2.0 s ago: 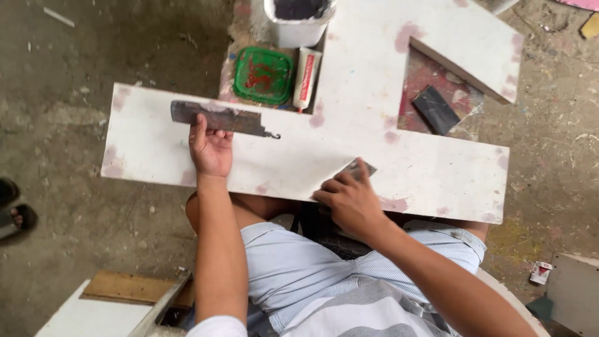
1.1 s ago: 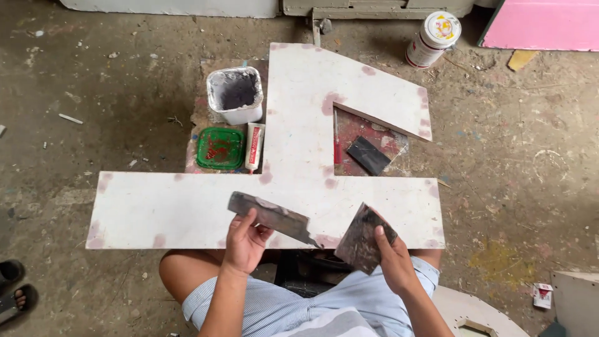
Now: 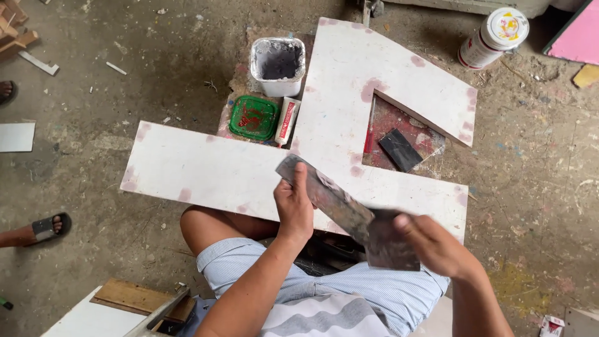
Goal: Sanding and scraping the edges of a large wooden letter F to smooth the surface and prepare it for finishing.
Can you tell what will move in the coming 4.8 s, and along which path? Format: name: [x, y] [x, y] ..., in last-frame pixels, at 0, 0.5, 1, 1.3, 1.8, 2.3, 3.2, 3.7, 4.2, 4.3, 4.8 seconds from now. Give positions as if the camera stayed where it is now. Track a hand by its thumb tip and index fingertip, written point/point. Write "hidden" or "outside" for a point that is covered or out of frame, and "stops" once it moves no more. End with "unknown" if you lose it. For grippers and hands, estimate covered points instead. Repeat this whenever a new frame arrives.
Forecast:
narrow metal scraper blade with hook: [326, 198] [304, 180] [322, 187] [341, 195] [354, 202] [320, 212] [303, 190] [328, 188] [309, 170] [314, 172] [340, 191]
wide rectangular metal scraper: [392, 241] [413, 220] [381, 222] [384, 227] [387, 222] [411, 182] [416, 189] [375, 215] [399, 217] [395, 218] [374, 220]
left hand: [300, 166]/[296, 197] [276, 179]/[279, 169] [327, 197]/[322, 195] [350, 211]/[348, 203] [358, 213]/[356, 209] [329, 187]/[345, 200] [291, 166]/[291, 183] [322, 165]/[320, 193] [298, 162]/[303, 164] [304, 167]/[307, 164] [343, 198]/[343, 195]
right hand: [397, 222]/[388, 232] [427, 206]/[425, 210] [387, 211]/[390, 199] [389, 214]/[391, 206] [393, 208]/[395, 199] [433, 167]/[431, 168] [445, 190]/[438, 180] [383, 215]/[370, 218] [400, 206]/[395, 200] [399, 203]/[397, 189] [382, 206]/[382, 194]

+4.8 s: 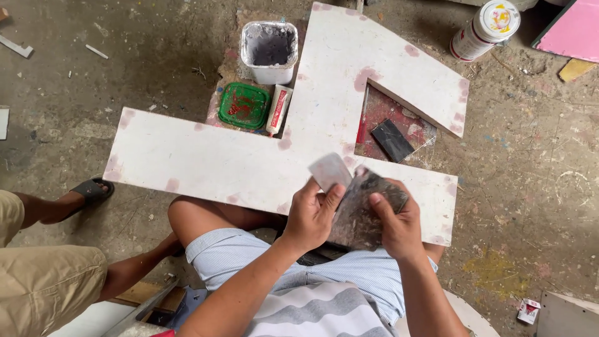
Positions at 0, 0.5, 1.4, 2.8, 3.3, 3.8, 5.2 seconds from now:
large white wooden letter: [318, 147] [318, 147] [319, 147] [369, 81] [353, 122] [328, 159] [323, 148]
narrow metal scraper blade with hook: [333, 180] [159, 217] [157, 206] hidden [89, 238] [158, 250] [180, 204]
wide rectangular metal scraper: [367, 210] [478, 237] [459, 238] outside [588, 277] [511, 270] [502, 241]
left hand: [337, 187]/[336, 184] [142, 208]/[151, 205] [137, 202]/[147, 202] unknown
right hand: [375, 195]/[376, 183] [498, 225]/[482, 208] [472, 226]/[465, 224] outside outside [528, 267]/[514, 254] [532, 238]/[526, 218]

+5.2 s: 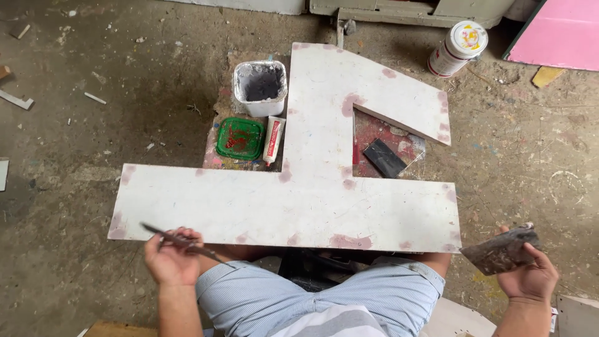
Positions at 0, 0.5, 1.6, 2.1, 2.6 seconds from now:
narrow metal scraper blade with hook: [183, 242] [392, 218] [495, 202] [404, 220] [348, 277]
wide rectangular metal scraper: [501, 250] [453, 231] [495, 230] [549, 298] [400, 220]
left hand: [161, 233]/[171, 234] [393, 200]/[390, 196] [509, 207]/[488, 212] [405, 216]/[401, 211] [347, 255]/[356, 239]
right hand: [529, 245]/[520, 225] [472, 229]/[464, 216] [494, 241]/[502, 218] [567, 286]/[573, 307] [424, 220]/[426, 204]

